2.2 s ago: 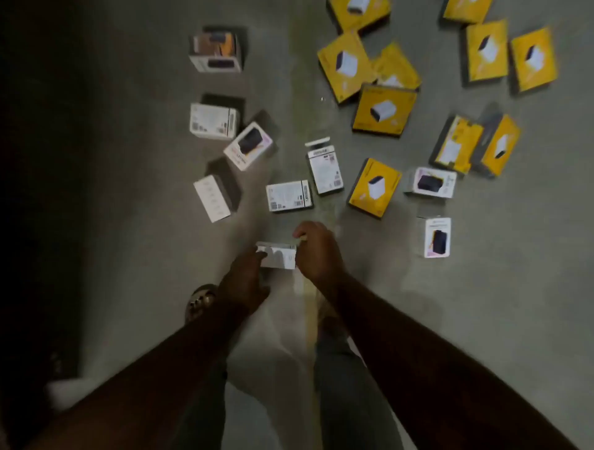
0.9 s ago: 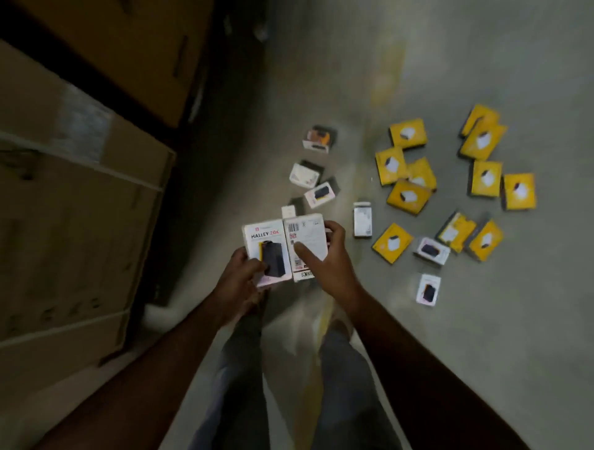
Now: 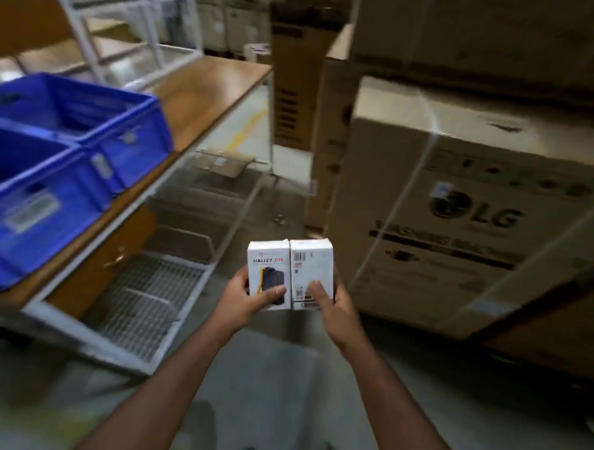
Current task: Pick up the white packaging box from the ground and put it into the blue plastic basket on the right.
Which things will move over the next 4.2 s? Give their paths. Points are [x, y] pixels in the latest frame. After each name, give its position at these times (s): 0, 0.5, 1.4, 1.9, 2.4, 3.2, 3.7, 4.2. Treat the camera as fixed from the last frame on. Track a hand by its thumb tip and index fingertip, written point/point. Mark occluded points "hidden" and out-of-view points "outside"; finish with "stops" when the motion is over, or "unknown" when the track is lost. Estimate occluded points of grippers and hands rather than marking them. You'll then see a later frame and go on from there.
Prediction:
white Halley 20K box: [269, 274] [194, 205] [15, 44] [10, 91] [20, 115] [10, 115] [7, 122] [3, 115]
white Halley 20K box: [312, 273] [227, 190] [52, 37] [40, 88] [44, 119] [19, 108] [17, 114] [13, 118]
left hand: [286, 293]/[274, 272] [214, 212]/[194, 203] [41, 73]/outside [27, 112]/outside [11, 132]/outside outside [16, 144]/[6, 136] outside
right hand: [309, 282]/[314, 266] [230, 194]/[234, 179] [65, 60]/[57, 23] [39, 101]/[43, 86] [47, 133]/[45, 119] [29, 130]/[22, 114] [31, 126]/[29, 126] [29, 132]/[32, 132]

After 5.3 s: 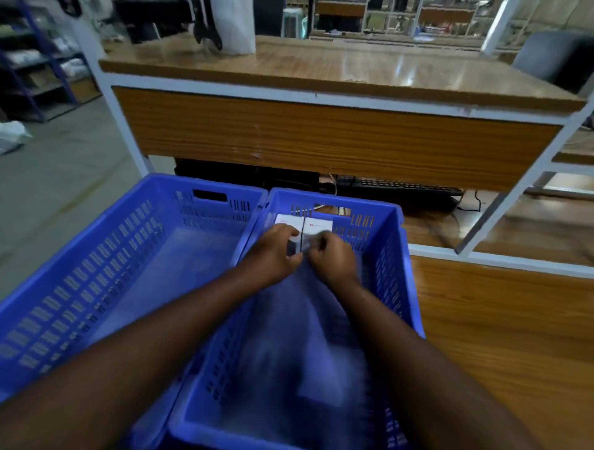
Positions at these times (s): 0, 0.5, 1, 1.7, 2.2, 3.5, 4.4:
white Halley 20K box: [289, 229] [284, 248] stops
white Halley 20K box: [316, 233] [307, 254] stops
left hand: [298, 255]/[293, 234] [29, 316]/[28, 285] unknown
right hand: [313, 247]/[312, 247] [22, 272]/[6, 271] unknown

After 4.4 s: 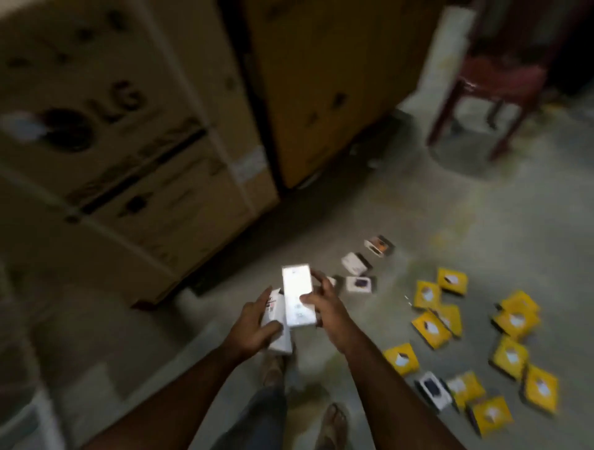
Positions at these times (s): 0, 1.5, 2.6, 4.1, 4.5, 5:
white box with loose flap: [277, 321] hidden outside outside outside outside
white Halley 20K box: [299, 295] outside hidden hidden outside outside

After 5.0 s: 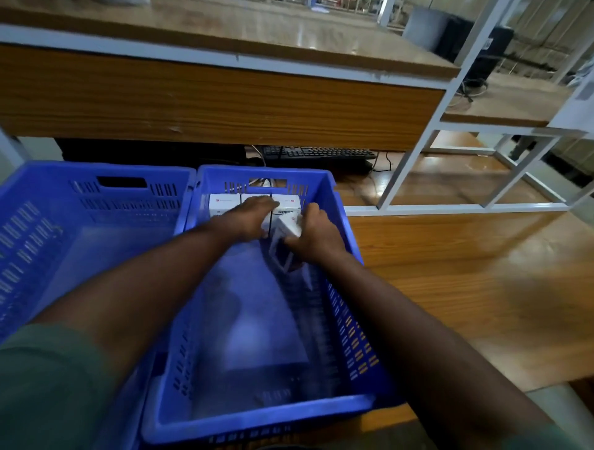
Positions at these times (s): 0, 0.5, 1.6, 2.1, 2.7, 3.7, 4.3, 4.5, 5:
white Halley 20K box: [286, 238] [231, 256] [232, 241] [228, 240] [226, 234] [215, 269] hidden hidden hidden
left hand: [267, 236]/[274, 201] [237, 260]/[241, 232] [240, 251]/[224, 222] [209, 218]/[213, 220] [212, 211]/[215, 213] [165, 257]/[158, 237] unknown
right hand: [285, 238]/[306, 219] [238, 246]/[247, 233] [216, 253]/[238, 236] [228, 253]/[245, 247] [231, 246]/[244, 242] [208, 273]/[195, 258] unknown

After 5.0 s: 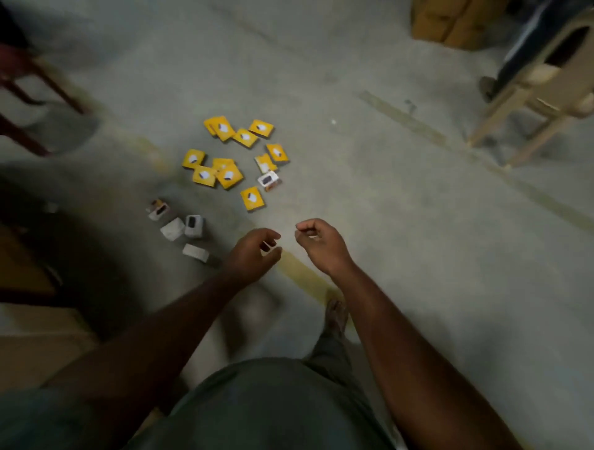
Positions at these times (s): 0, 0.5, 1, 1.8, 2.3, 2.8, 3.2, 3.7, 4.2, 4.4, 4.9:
white Halley 20K box: [194, 225] [194, 225] [194, 225] [189, 223] [199, 221] [195, 176] [135, 153] [191, 338] outside outside hidden
white Halley 20K box: [269, 180] [269, 180] [269, 180] [265, 179] [251, 182] [206, 162] [142, 131] [158, 297] outside outside hidden
left hand: [280, 250]/[279, 240] [245, 182]/[238, 177] [204, 174]/[201, 172] [204, 221]/[194, 213] [207, 224]/[196, 219] [191, 179]/[190, 177] [126, 136]/[130, 150] [159, 331]/[154, 348] outside outside unknown
right hand: [296, 235]/[296, 230] [260, 164]/[259, 163] [231, 161]/[231, 158] [267, 187]/[262, 179] [249, 188]/[255, 177] [202, 159]/[203, 158] [124, 124]/[128, 138] [124, 310]/[114, 321] outside outside unknown

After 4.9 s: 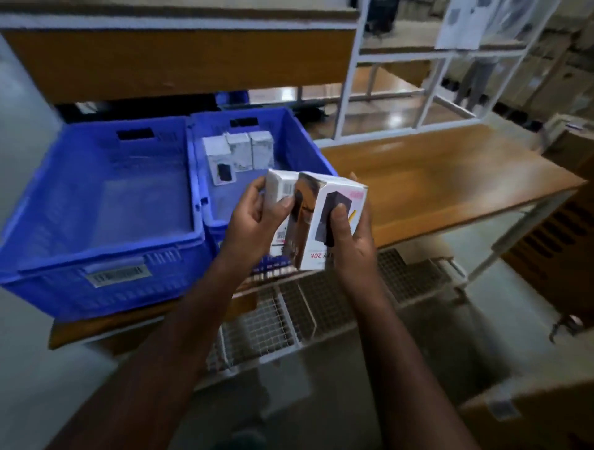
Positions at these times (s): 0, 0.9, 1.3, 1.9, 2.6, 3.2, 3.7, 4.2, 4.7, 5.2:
white Halley 20K box: [280, 209] [240, 139] [243, 148] [245, 147] [244, 156] stops
white Halley 20K box: [325, 221] [269, 132] [264, 138] [266, 150] stops
left hand: [285, 200]/[280, 182] [238, 146]/[233, 120] [235, 154]/[234, 133] [232, 151]/[237, 134] [231, 157]/[235, 134] [229, 166]/[234, 136] [226, 166]/[233, 136] [238, 171]/[231, 131] [223, 132]/[223, 129] [138, 279]/[127, 270]
right hand: [335, 203]/[349, 177] [267, 147]/[277, 121] [268, 149]/[272, 128] [278, 148]/[275, 133] [262, 160]/[268, 138] [257, 163]/[270, 139] [256, 160]/[266, 136] [252, 158]/[277, 130] [230, 131]/[223, 129] [139, 254]/[131, 257]

